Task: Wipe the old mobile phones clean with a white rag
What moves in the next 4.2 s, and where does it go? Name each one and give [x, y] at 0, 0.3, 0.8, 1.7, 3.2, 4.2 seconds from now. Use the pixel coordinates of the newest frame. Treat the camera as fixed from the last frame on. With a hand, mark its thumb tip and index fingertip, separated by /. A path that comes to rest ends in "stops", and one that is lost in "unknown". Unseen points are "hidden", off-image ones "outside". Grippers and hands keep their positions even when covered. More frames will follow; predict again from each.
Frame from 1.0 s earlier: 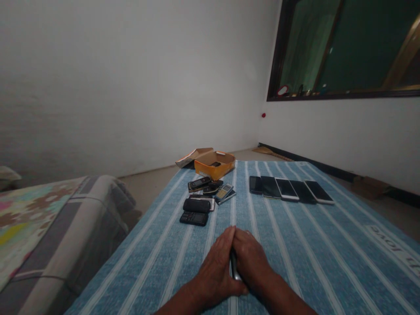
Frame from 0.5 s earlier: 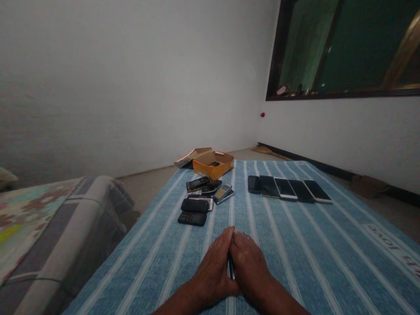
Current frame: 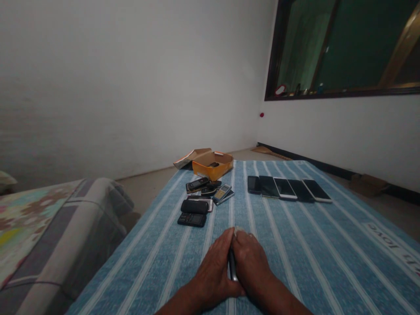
right hand: [234, 249]/[227, 236] [236, 248]/[229, 238] [234, 252]/[226, 235] [227, 249]/[217, 237] [236, 246]/[228, 240] [235, 249]/[229, 240]

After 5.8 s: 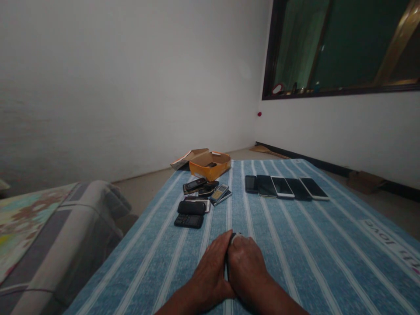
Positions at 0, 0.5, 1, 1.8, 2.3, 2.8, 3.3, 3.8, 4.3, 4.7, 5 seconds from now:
small white rag: [236, 238] [235, 235] [234, 243] [231, 257] [234, 253] [234, 246] [230, 257] [231, 251] [232, 251] [232, 261] [232, 250]
left hand: [239, 289]/[230, 232] [239, 288]/[229, 235] [238, 293]/[231, 231] [237, 293]/[231, 235] [237, 301]/[228, 236] [235, 291]/[229, 237] [234, 290]/[229, 237] [235, 287]/[232, 236] [234, 287]/[233, 235] [233, 290]/[230, 237] [232, 278]/[227, 240]
right hand: [231, 256]/[227, 243] [230, 257]/[224, 240] [228, 250]/[221, 244] [229, 292]/[224, 291] [235, 281]/[227, 273] [236, 269]/[227, 254] [232, 278]/[224, 268] [237, 279]/[221, 268] [240, 280]/[224, 268] [234, 280]/[229, 275] [228, 273]/[217, 261]

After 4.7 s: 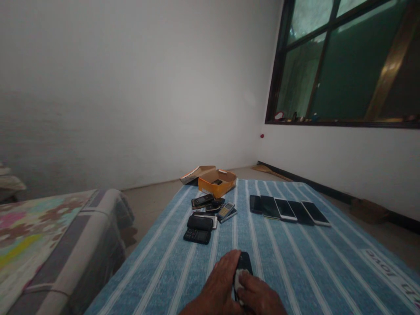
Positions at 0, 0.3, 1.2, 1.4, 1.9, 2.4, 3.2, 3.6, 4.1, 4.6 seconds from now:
small white rag: [240, 281] [240, 268] hidden hidden hidden [242, 248] [243, 265] [243, 266] [243, 270] [244, 274]
left hand: [239, 314]/[238, 254] [238, 300]/[235, 257] [244, 312]/[232, 252] [242, 311]/[231, 251] [239, 313]/[233, 248] outside/[237, 251] outside/[238, 253] outside/[238, 254] outside/[239, 256] outside/[238, 256]
right hand: [241, 302]/[236, 295] [236, 292]/[226, 278] [235, 267]/[224, 262] [233, 267]/[224, 262] [236, 267]/[226, 262] [245, 264]/[235, 255] [248, 291]/[236, 274] [251, 291]/[237, 277] [253, 293]/[240, 280] [251, 296]/[241, 292]

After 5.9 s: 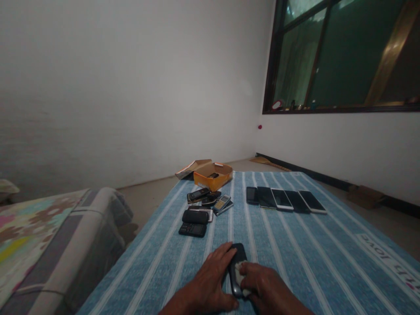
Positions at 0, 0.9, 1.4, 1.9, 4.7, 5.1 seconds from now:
small white rag: [241, 274] [231, 282] [234, 283] [241, 279] [237, 278] [237, 270]
right hand: [248, 295]/[243, 302] [236, 305]/[237, 307] [238, 302]/[240, 309] [246, 300]/[243, 306] [240, 304]/outside [240, 295]/[237, 299]

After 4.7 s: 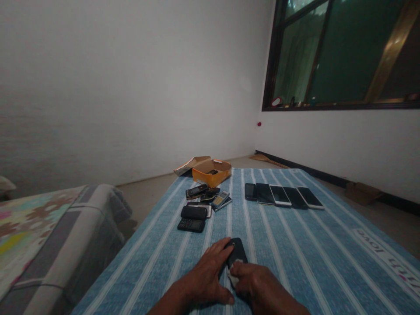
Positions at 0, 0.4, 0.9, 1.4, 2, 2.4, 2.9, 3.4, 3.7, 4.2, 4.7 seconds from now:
small white rag: [235, 272] [235, 265] [235, 248] [234, 244] hidden hidden hidden hidden hidden hidden hidden
left hand: [231, 314]/[233, 246] [232, 314]/[234, 246] [236, 285]/[236, 246] [234, 285]/[231, 241] [233, 282]/[226, 233] [232, 282]/[227, 234] [230, 279]/[229, 236] [231, 284]/[227, 234] [235, 293]/[226, 233] stops
right hand: [237, 296]/[240, 308] [238, 288]/[235, 291] [238, 270]/[229, 265] [234, 259]/[225, 253] [229, 249]/[221, 245] [231, 249]/[221, 245] [231, 250]/[222, 249] [231, 250]/[221, 248] [228, 251]/[220, 251] [230, 253]/[219, 253] [230, 254]/[219, 253]

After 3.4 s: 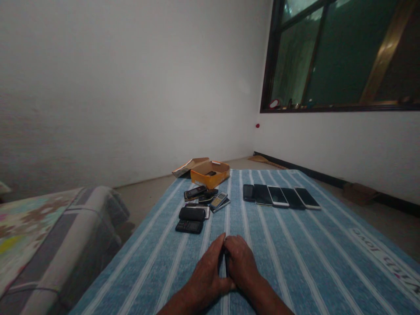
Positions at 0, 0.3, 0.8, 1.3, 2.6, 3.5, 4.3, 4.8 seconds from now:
small white rag: hidden hidden hidden hidden [229, 240] [232, 247] [236, 249] [238, 253]
left hand: [229, 286]/[224, 236] [233, 295]/[224, 235] [233, 296]/[226, 236] [234, 297]/[226, 237] [232, 295]/[227, 238] [233, 297]/[229, 240] stops
right hand: [229, 251]/[219, 250] [226, 253]/[218, 252] [228, 255]/[217, 255] [227, 256]/[216, 254] [233, 254]/[223, 252] [235, 262]/[226, 260] [238, 265]/[228, 259] [238, 271]/[228, 262]

